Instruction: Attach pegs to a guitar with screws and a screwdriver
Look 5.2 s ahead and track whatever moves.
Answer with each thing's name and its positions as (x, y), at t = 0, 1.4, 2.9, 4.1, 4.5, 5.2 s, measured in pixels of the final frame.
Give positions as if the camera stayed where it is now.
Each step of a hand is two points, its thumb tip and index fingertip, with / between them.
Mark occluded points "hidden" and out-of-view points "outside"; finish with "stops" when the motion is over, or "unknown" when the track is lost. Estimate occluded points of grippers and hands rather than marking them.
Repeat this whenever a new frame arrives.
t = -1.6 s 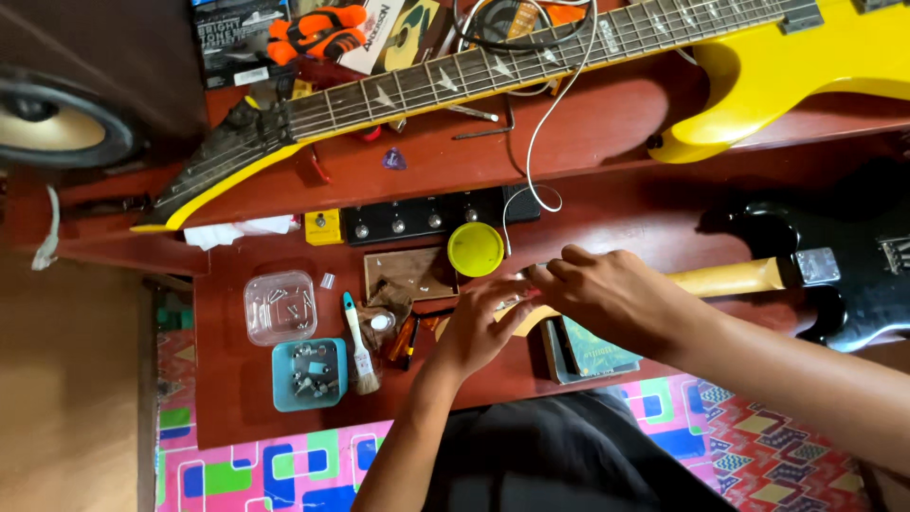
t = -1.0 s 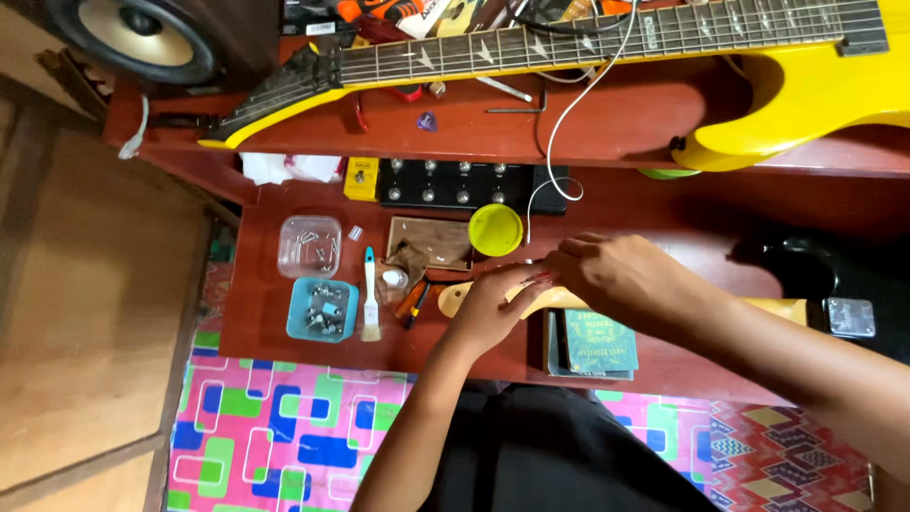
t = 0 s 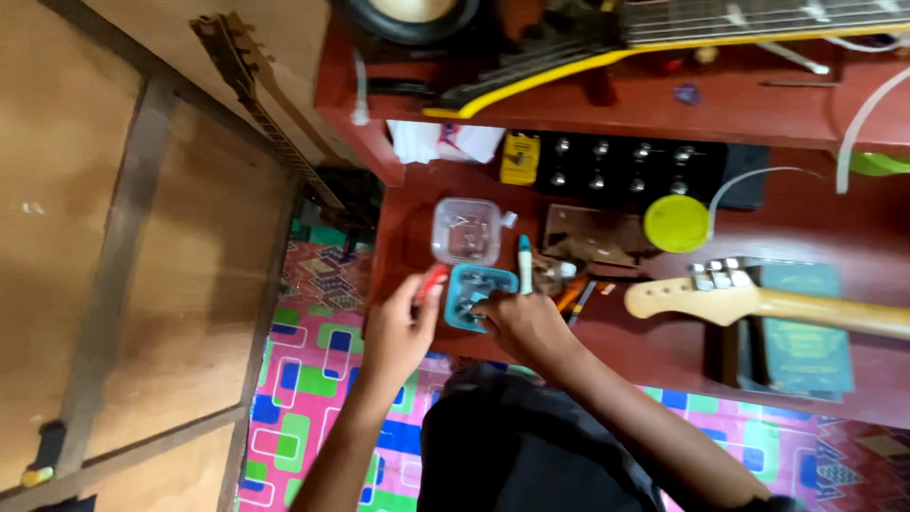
red-handled screwdriver: (429, 284) (661, 311) (673, 275) (664, 278) (506, 328) (433, 319)
chrome tuning peg: hidden (679, 313) hidden (676, 280) stops
left hand: (445, 290)/(443, 279) (679, 323)/(659, 338) (692, 285)/(674, 293) (691, 293)/(665, 297) (523, 322)/(518, 343) (452, 316)/(454, 321)
right hand: (492, 320)/(497, 320) (700, 329)/(705, 310) (701, 270)/(681, 258) (708, 259)/(684, 245) (688, 299)/(669, 282) (503, 297)/(497, 306)

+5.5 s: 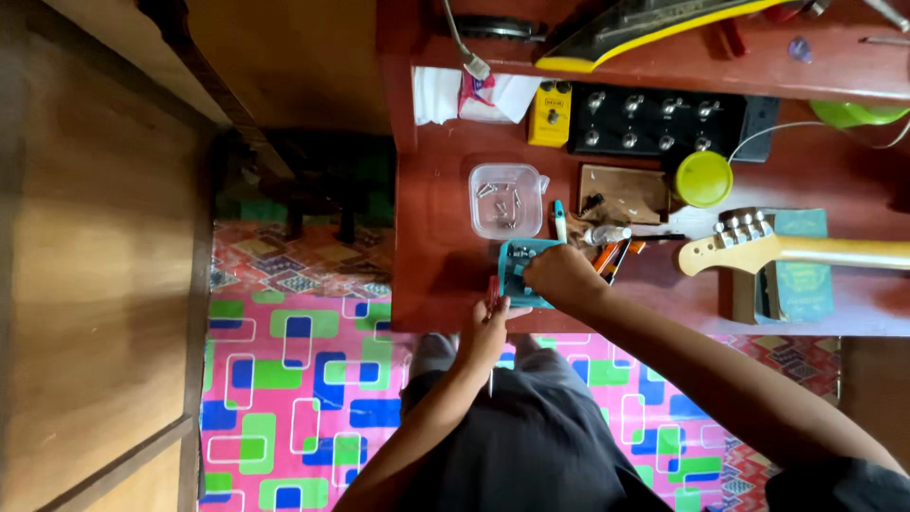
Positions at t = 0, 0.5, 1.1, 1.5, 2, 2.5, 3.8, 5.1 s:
red-handled screwdriver: (493, 296) (494, 293) (557, 293) (696, 292) (753, 275) (742, 257) (749, 247) (744, 243)
left hand: (513, 296)/(511, 307) (512, 300)/(510, 298) (585, 296)/(575, 319) (730, 318)/(719, 319) (783, 287)/(782, 290) (757, 253)/(752, 245) (742, 255)/(758, 236) (735, 246)/(749, 233)
right hand: (548, 273)/(546, 284) (545, 279)/(547, 285) (593, 298)/(595, 292) (757, 330)/(784, 337) (837, 294)/(835, 284) (766, 256)/(762, 250) (746, 258)/(748, 256) (730, 256)/(726, 260)

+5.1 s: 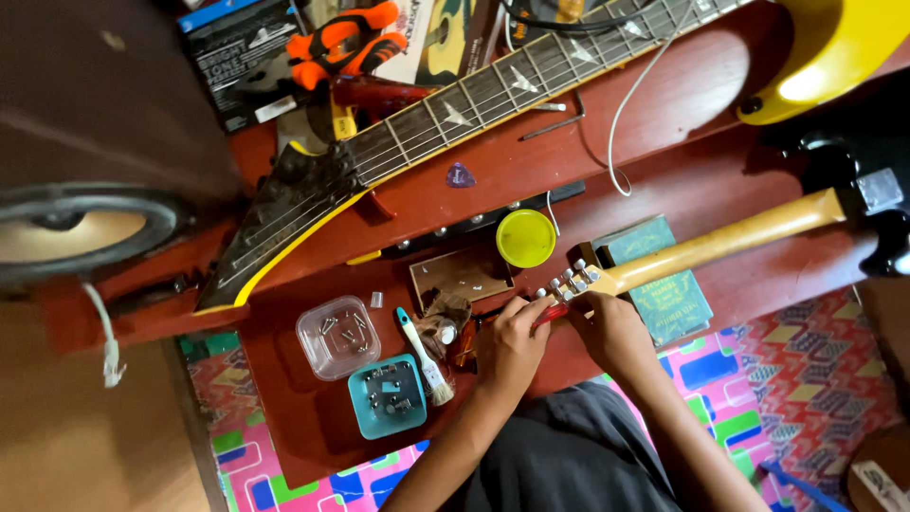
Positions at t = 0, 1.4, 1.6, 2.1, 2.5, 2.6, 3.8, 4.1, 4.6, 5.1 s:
red-handled screwdriver: (550, 314) (545, 315) (547, 315) (547, 315) (553, 310) (558, 310) (661, 291) (647, 298) stops
left hand: (545, 320)/(551, 303) (546, 320)/(553, 305) (545, 320)/(552, 305) (546, 319)/(551, 305) (552, 320)/(554, 306) (555, 319)/(557, 305) (570, 314)/(567, 304) stops
right hand: (565, 310)/(571, 309) (572, 307)/(569, 314) (573, 307)/(570, 313) (568, 304)/(567, 310) (570, 308)/(572, 309) (571, 306)/(571, 307) (656, 290)/(648, 277) (640, 297)/(635, 290) stops

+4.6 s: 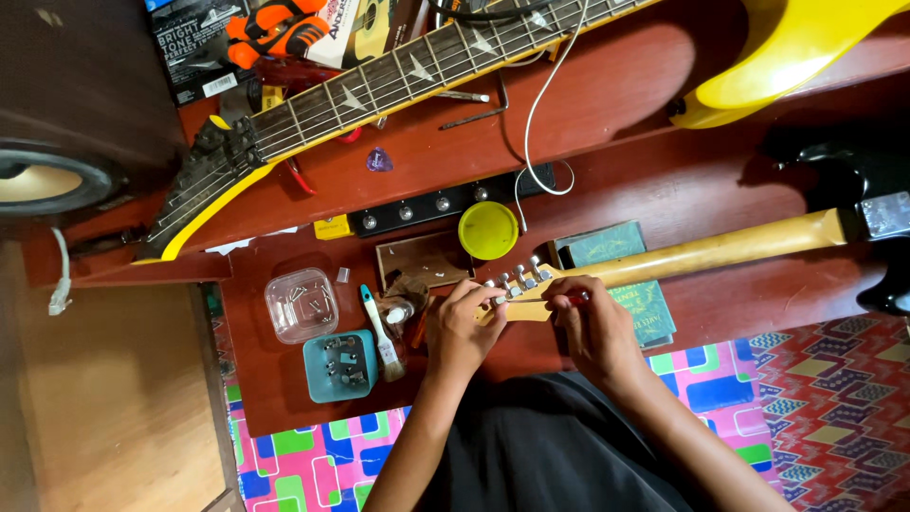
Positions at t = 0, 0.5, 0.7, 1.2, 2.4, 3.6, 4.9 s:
red-handled screwdriver: (566, 300) (569, 298) (568, 302) (569, 305) (545, 299) hidden hidden
left hand: (507, 308)/(505, 297) (505, 308)/(505, 297) (505, 309)/(505, 297) (506, 309)/(505, 298) (485, 302)/(493, 279) (521, 312)/(525, 288) (519, 313)/(519, 305)
right hand: (561, 296)/(559, 292) (561, 294)/(558, 292) (557, 298)/(554, 295) (555, 301)/(553, 300) (516, 302)/(520, 288) (534, 325)/(545, 309) (518, 313)/(540, 317)

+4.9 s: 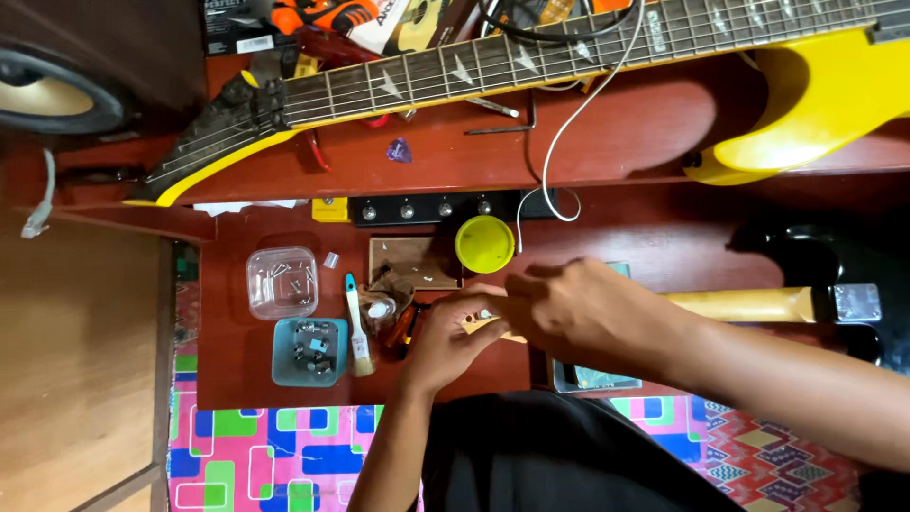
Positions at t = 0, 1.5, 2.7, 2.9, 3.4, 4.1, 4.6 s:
red-handled screwdriver: hidden hidden (253, 350) (242, 351) (226, 353) (301, 382) (438, 323)
chrome tuning peg: hidden hidden hidden hidden hidden (345, 408) (468, 341)
left hand: (517, 323)/(519, 316) (522, 336)/(530, 348) (250, 364)/(270, 353) (239, 364)/(260, 353) (228, 368)/(246, 354) (319, 398)/(325, 390) (457, 335)/(451, 331)
right hand: (519, 320)/(540, 329) (509, 343)/(540, 331) (345, 353)/(341, 359) (338, 353)/(338, 357) (314, 357)/(322, 355) (317, 408)/(322, 410) (470, 370)/(463, 347)

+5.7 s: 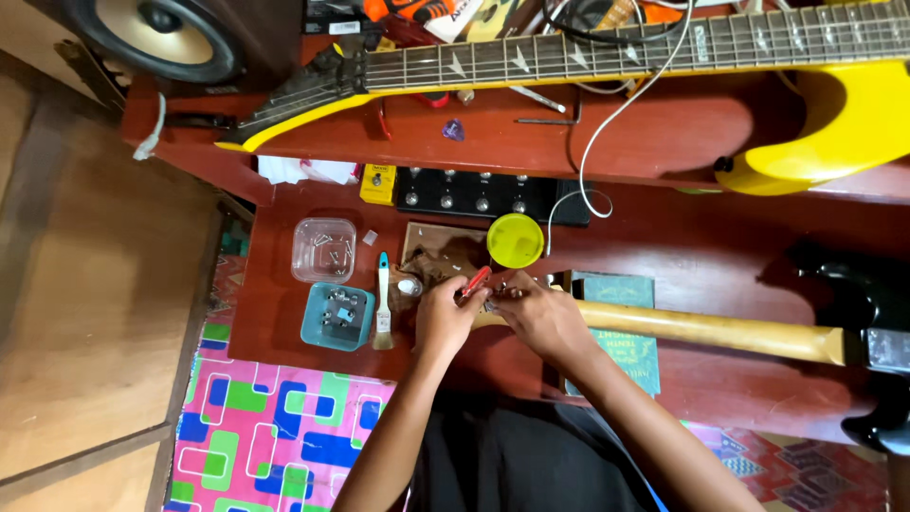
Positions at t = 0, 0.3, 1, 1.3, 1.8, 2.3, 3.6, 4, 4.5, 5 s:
red-handled screwdriver: (475, 283) (461, 291) (480, 311) (474, 316) (294, 317) (295, 325) (290, 322) (260, 323) (462, 358) (476, 333)
left hand: (489, 295)/(478, 294) (484, 297)/(470, 292) (486, 317)/(489, 298) (486, 321)/(485, 300) (308, 324)/(302, 306) (302, 329)/(307, 318) (296, 332)/(302, 322) (271, 328)/(266, 338) (477, 369)/(480, 368) (494, 350)/(488, 353)
right hand: (496, 311)/(493, 306) (510, 313)/(510, 305) (535, 331)/(536, 323) (541, 333)/(541, 326) (388, 340)/(390, 330) (363, 328)/(355, 338) (332, 326)/(335, 318) (310, 322)/(307, 320) (487, 371)/(497, 365) (508, 359)/(501, 348)

